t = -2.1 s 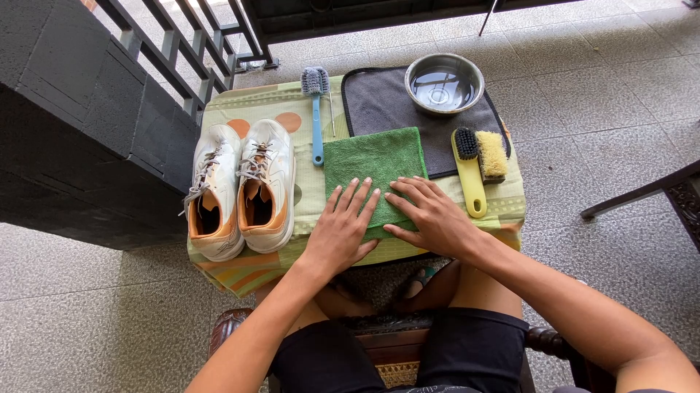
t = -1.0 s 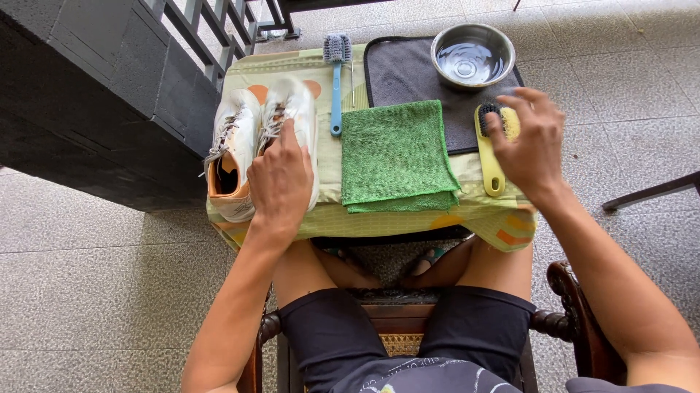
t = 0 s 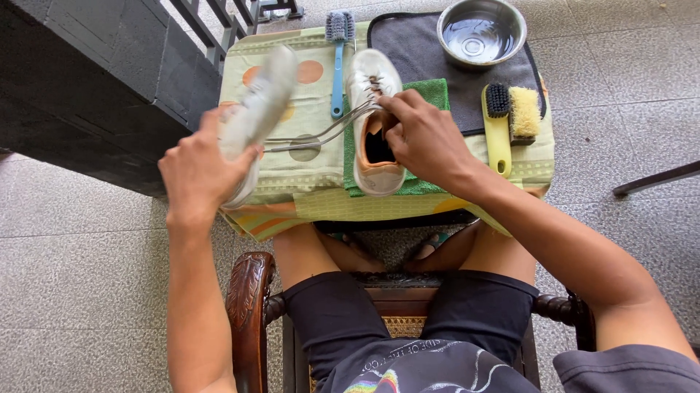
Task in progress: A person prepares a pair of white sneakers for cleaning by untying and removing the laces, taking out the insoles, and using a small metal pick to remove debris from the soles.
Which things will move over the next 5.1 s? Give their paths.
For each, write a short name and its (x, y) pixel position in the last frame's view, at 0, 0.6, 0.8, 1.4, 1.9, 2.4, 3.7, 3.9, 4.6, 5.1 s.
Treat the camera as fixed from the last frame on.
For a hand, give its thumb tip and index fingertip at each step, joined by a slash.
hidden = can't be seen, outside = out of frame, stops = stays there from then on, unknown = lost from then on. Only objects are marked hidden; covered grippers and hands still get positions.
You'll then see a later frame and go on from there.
white sneaker with orange lining: (376, 122) (401, 121) (399, 122) (397, 118) (395, 122) (397, 121) (395, 123) (393, 124) stops
white sneaker with orange lining: (254, 122) (274, 109) (274, 121) stops
grey shoelace: (361, 108) (389, 105) (391, 101) (407, 109) (396, 111) (395, 108) (395, 113) (394, 110) (388, 100) (390, 98)
left hand: (253, 150)/(223, 117) (311, 124)/(281, 96) (385, 104)/(389, 101) (406, 112)/(395, 110) (388, 106)/(388, 107) (380, 103)/(390, 102) (383, 104)/(381, 109) (375, 101)/(374, 109) (350, 86)/(345, 74) (343, 80)/(317, 107)
right hand: (398, 131)/(378, 104) (404, 123)/(407, 116) (399, 107)/(402, 105) (489, 143)/(454, 167) (403, 124)/(407, 119) (403, 117)/(402, 115) (406, 98)/(403, 93) (408, 97)/(407, 90) (431, 64)/(420, 63) (449, 30)/(426, 61)

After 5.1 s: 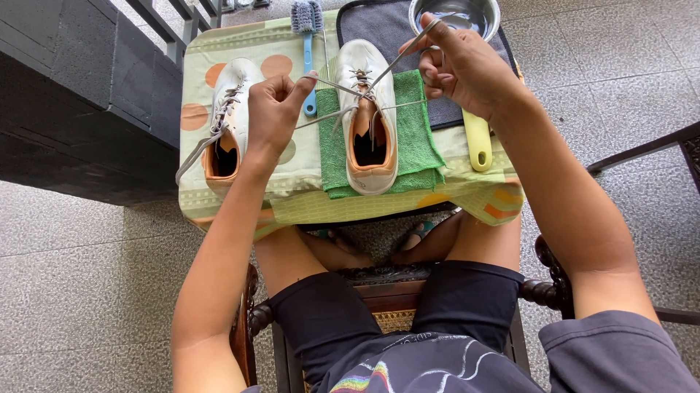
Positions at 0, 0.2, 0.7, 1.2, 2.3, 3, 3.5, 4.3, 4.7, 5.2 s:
grey shoelace: (364, 94) (357, 94) (348, 95) (353, 101) (366, 102) (362, 99) (368, 97) (376, 97) (378, 101) (378, 108)
left hand: (313, 76)/(288, 107) (299, 81)/(275, 109) (281, 61)/(256, 72) (286, 96)/(268, 84) (355, 84)/(358, 94) (353, 80)/(355, 84) (360, 100)/(364, 95) (362, 108)/(364, 102) (361, 108)/(362, 103) (356, 112)/(362, 103)
right hand: (422, 18)/(401, 52) (427, 35)/(450, 12) (374, 137)/(376, 104) (375, 138)/(376, 110) (376, 102)/(377, 104) (374, 92)/(380, 77) (392, 66)/(387, 64) (427, 20)/(409, 43) (399, 69)/(431, 43) (402, 81)/(403, 84)

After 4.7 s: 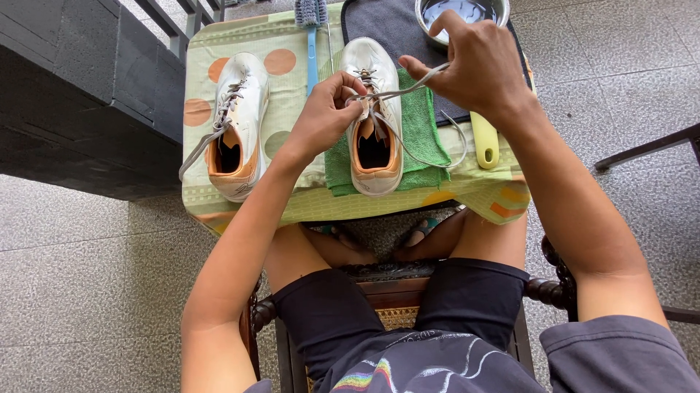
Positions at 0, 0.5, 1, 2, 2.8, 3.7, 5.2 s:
grey shoelace: (381, 96) (381, 103) (373, 107) (359, 84) (357, 76) (373, 91) (374, 89)
left hand: (364, 103)/(365, 98) (359, 107)/(364, 98) (359, 82)/(352, 78) (326, 49)/(324, 63) (254, 56)/(237, 75) (362, 71)/(361, 86) (363, 79)/(359, 84)
right hand: (403, 63)/(436, 35) (406, 76)/(407, 78) (374, 124)/(373, 83) (385, 129)/(371, 89) (407, 118)/(386, 83) (377, 88)/(380, 89) (388, 71)/(388, 66)

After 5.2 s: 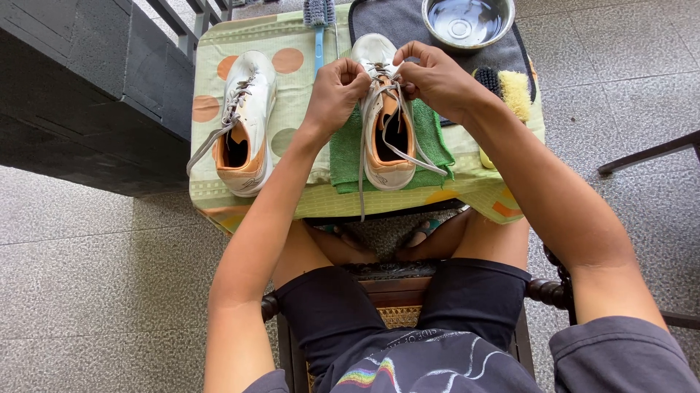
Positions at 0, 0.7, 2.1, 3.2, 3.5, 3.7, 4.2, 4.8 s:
grey shoelace: (382, 87) (381, 86) (389, 84) (387, 87) (384, 87) (384, 85) (378, 77) (377, 73)
left hand: (370, 78)/(366, 83) (373, 73)/(370, 70) (361, 92)/(365, 96) (362, 94)/(363, 96) (360, 94)/(364, 95) (360, 95)/(363, 96) (365, 73)/(371, 72) (338, 51)/(342, 69)
right hand: (395, 70)/(395, 65) (396, 80)/(387, 70) (434, 21)/(442, 36) (439, 85)/(450, 101) (403, 91)/(400, 75) (412, 84)/(422, 98) (387, 102)/(386, 84) (392, 104)/(392, 90)

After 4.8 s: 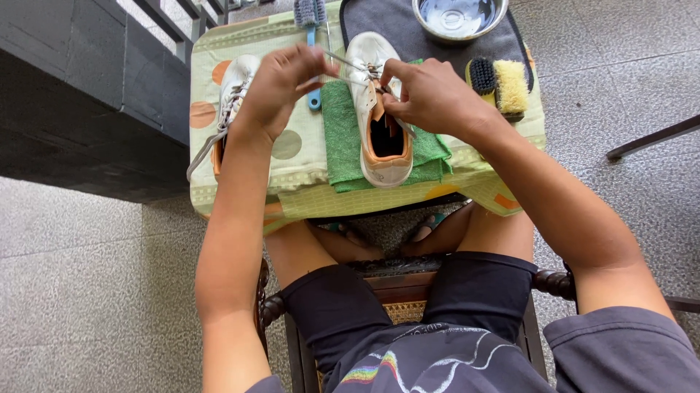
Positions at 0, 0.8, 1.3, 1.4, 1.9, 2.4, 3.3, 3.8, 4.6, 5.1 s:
grey shoelace: (364, 72) (371, 74) (350, 89) (353, 82) (348, 81) (372, 76) (373, 82) (379, 82) (379, 78) (375, 78)
left hand: (323, 52)/(329, 69) (363, 92)/(356, 85) (284, 136)/(278, 140) (310, 118)/(298, 105) (315, 115)/(313, 118) (365, 84)/(362, 81) (368, 91)/(365, 83) (373, 98)/(368, 85) (382, 105)/(367, 84) (377, 107)/(363, 86)
right hand: (383, 102)/(383, 88) (379, 100)/(381, 91) (379, 99)/(381, 92) (379, 100)/(381, 92) (380, 99)/(382, 91) (382, 69)/(390, 60) (374, 86)/(386, 82) (371, 65)/(374, 65) (400, 62)/(374, 57) (392, 49)/(384, 37)

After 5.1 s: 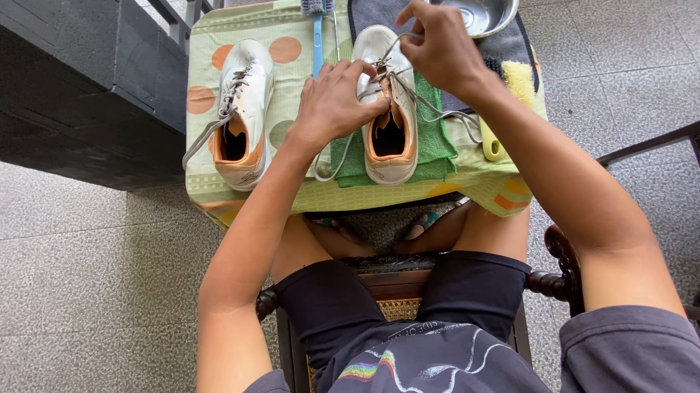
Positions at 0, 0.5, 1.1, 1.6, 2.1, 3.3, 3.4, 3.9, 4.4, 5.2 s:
left hand: (389, 100)/(374, 77) (388, 98)/(373, 77) (388, 99)/(374, 77) (387, 99)/(373, 76) (388, 100)/(374, 77) (375, 78)/(374, 77) (379, 80)/(374, 77) (376, 60)/(370, 63) (366, 46)/(368, 54) (363, 66)/(370, 50)
right hand: (406, 41)/(398, 29) (419, 14)/(450, 25) (441, 0)/(455, 7) unknown

